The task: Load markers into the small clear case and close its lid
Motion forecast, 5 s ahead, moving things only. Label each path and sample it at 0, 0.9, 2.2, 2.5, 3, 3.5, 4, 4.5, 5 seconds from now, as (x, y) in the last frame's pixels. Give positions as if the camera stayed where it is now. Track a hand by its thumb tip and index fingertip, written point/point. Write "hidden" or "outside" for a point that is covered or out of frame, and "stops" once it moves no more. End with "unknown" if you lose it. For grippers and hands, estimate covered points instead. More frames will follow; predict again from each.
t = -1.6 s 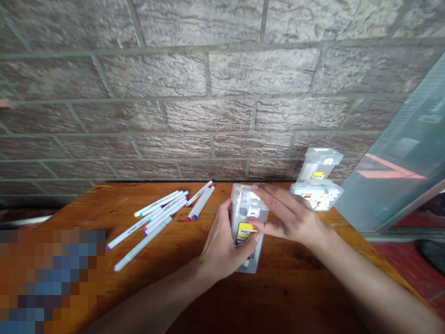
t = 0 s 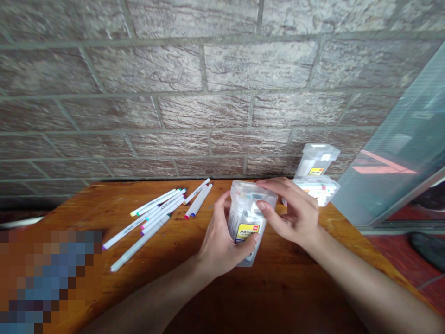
small clear marker case: (249, 224) (246, 245) (249, 220) stops
left hand: (257, 233)/(232, 192) (248, 218)/(239, 197) (256, 219)/(242, 189) (254, 222)/(241, 187) (253, 226)/(238, 182) (254, 219)/(241, 188) (249, 218)/(242, 189) (254, 218)/(243, 189) (253, 223)/(239, 185)
right hand: (259, 204)/(257, 186) (249, 220)/(240, 194) (252, 219)/(250, 189) (249, 219)/(249, 190) (251, 223)/(249, 190) (248, 219)/(250, 192) (245, 215)/(249, 193) (249, 221)/(251, 192) (250, 224)/(251, 192)

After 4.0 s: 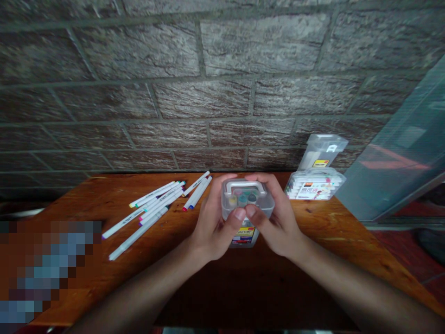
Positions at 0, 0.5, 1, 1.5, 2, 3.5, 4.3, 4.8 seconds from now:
left hand: (245, 209)/(240, 180) (251, 209)/(240, 180) (250, 215)/(237, 175) (247, 212)/(238, 178) (246, 210)/(232, 170) (239, 217)/(229, 169) stops
right hand: (242, 206)/(247, 184) (246, 213)/(249, 183) (247, 216)/(249, 182) (243, 214)/(248, 182) (246, 213)/(247, 178) (237, 217)/(246, 179) (242, 217)/(246, 176) (238, 220)/(245, 177)

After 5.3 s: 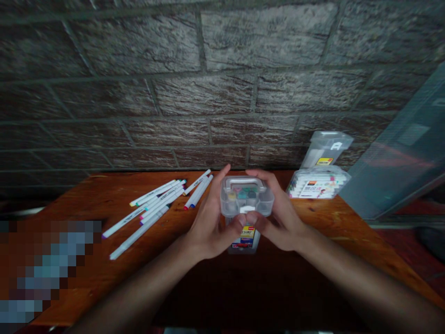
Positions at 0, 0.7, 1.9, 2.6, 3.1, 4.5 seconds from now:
small clear marker case: (246, 212) (247, 221) (246, 222) (247, 227) stops
left hand: (250, 217)/(231, 167) (251, 213)/(241, 186) (249, 218)/(239, 187) (252, 232)/(239, 190) (236, 222)/(237, 187) (247, 235)/(235, 178)
right hand: (245, 217)/(248, 174) (246, 216)/(248, 185) (247, 220)/(247, 184) (245, 224)/(248, 189) (236, 231)/(245, 188) (236, 234)/(245, 188)

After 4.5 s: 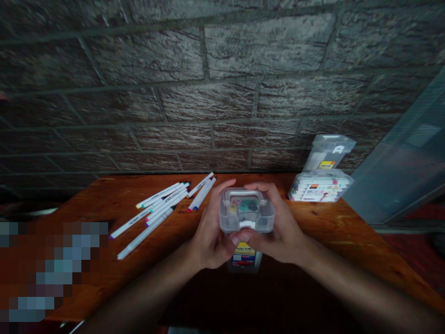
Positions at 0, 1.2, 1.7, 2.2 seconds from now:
left hand: (248, 238)/(237, 182) (239, 237)/(233, 184) unknown
right hand: (238, 236)/(247, 191) (239, 233)/(248, 197) (240, 232)/(248, 199) (246, 244)/(249, 190)

